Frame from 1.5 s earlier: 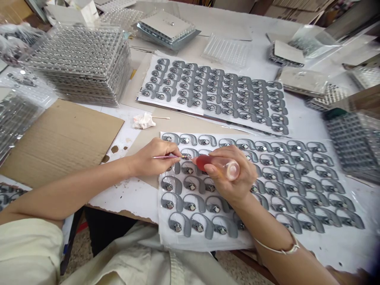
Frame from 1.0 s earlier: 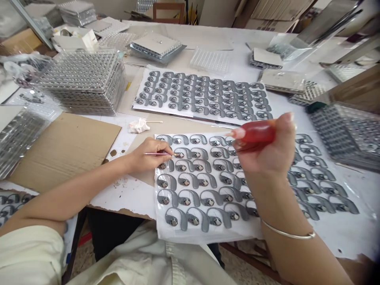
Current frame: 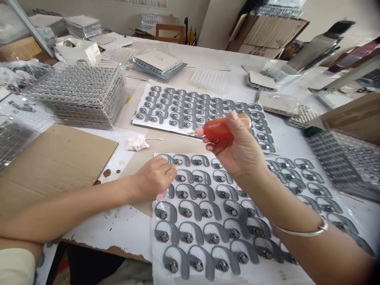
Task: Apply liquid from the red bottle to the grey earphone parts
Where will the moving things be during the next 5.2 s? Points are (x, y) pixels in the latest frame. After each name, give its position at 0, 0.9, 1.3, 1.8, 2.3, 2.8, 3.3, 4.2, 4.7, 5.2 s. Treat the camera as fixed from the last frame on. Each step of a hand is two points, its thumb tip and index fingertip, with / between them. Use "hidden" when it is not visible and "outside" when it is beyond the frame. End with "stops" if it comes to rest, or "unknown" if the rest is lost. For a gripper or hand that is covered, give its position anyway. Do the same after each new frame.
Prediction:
red squeeze bottle: (223, 128) (198, 152) (196, 153) (197, 152) (198, 152) (199, 152) (201, 152) (200, 155) stops
right hand: (230, 111)/(220, 127) (183, 148)/(192, 149) (182, 149)/(190, 149) (183, 149)/(192, 149) (184, 149)/(193, 149) (186, 149)/(194, 149) (187, 148)/(195, 149) (185, 150)/(194, 152) (186, 152)/(194, 153) (185, 154)/(194, 155)

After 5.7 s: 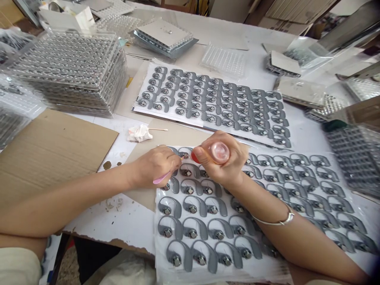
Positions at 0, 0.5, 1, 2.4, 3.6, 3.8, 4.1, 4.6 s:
red squeeze bottle: (211, 154) (211, 154) (211, 155) (302, 88) (255, 154) (247, 155) stops
pink tweezers: (166, 175) (164, 170) (163, 165) (163, 157) (201, 192) stops
left hand: (176, 164)/(180, 167) (178, 162)/(181, 166) (179, 161)/(180, 163) (177, 158)/(178, 158) (209, 174)/(204, 179) stops
right hand: (194, 149)/(204, 151) (194, 149)/(203, 150) (195, 148)/(204, 151) (354, 38)/(292, 86) (233, 148)/(245, 147) (226, 149)/(238, 147) stops

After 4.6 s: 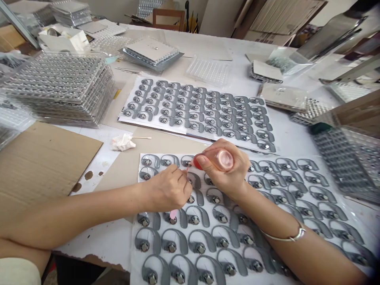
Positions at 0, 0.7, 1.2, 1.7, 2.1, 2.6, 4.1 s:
pink tweezers: (178, 199) (178, 199) (178, 199) (178, 198) (178, 198) (177, 197) (175, 191)

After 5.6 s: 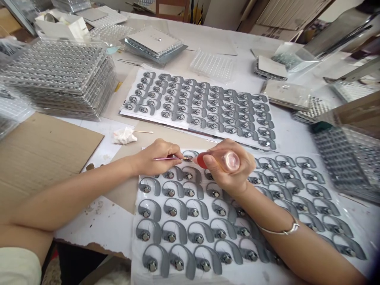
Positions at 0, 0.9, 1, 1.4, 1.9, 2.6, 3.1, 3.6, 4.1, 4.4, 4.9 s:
red squeeze bottle: (218, 161) (241, 126) (239, 128) (263, 132) (234, 173) (216, 179) (217, 178) (218, 179) (218, 180) (219, 179) (223, 180)
pink tweezers: (167, 159) (170, 158) (168, 162) (182, 181) (176, 215) stops
left hand: (180, 161)/(182, 163) (181, 161)/(182, 160) (181, 162)/(183, 162) (189, 167)/(186, 170) (189, 196)/(185, 196) (187, 196)/(181, 200) (187, 196)/(181, 200) (187, 196)/(183, 199) stops
right hand: (203, 155)/(210, 157) (255, 104)/(251, 116) (255, 105)/(250, 116) (289, 107)/(274, 124) (220, 163)/(227, 166) (198, 172)/(207, 170) (200, 170)/(208, 171) (201, 170)/(209, 171) (201, 171)/(209, 172) (202, 171)/(210, 172) (206, 170)/(213, 173)

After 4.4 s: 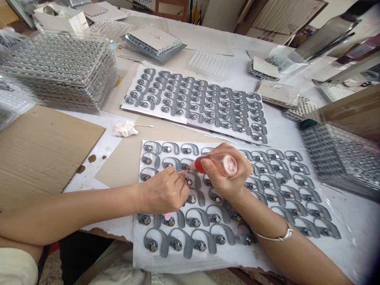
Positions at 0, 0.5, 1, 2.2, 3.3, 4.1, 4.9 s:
red squeeze bottle: (216, 165) (219, 165) (218, 165) (218, 169) (218, 171) (217, 173) (216, 175)
pink tweezers: (175, 200) (175, 200) (175, 200) (174, 197) (170, 187) (165, 181) (166, 172)
left hand: (186, 182)/(182, 184) (187, 182)/(183, 184) (186, 184)/(183, 184) (186, 182)/(182, 184) (177, 177)/(182, 179) (176, 175)/(182, 176) (179, 171)/(181, 172)
right hand: (201, 158)/(208, 159) (204, 157)/(211, 159) (203, 157)/(211, 159) (201, 162)/(211, 163) (200, 164)/(209, 166) (200, 166)/(208, 168) (200, 169)/(207, 168)

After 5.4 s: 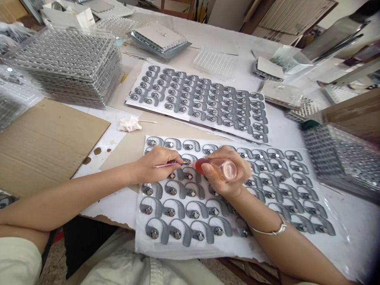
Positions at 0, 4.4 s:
red squeeze bottle: (216, 169) (368, 156)
pink tweezers: (168, 165) (166, 195)
left hand: (180, 165)/(183, 166) (172, 182)/(176, 184)
right hand: (201, 164)/(209, 160) outside/(309, 141)

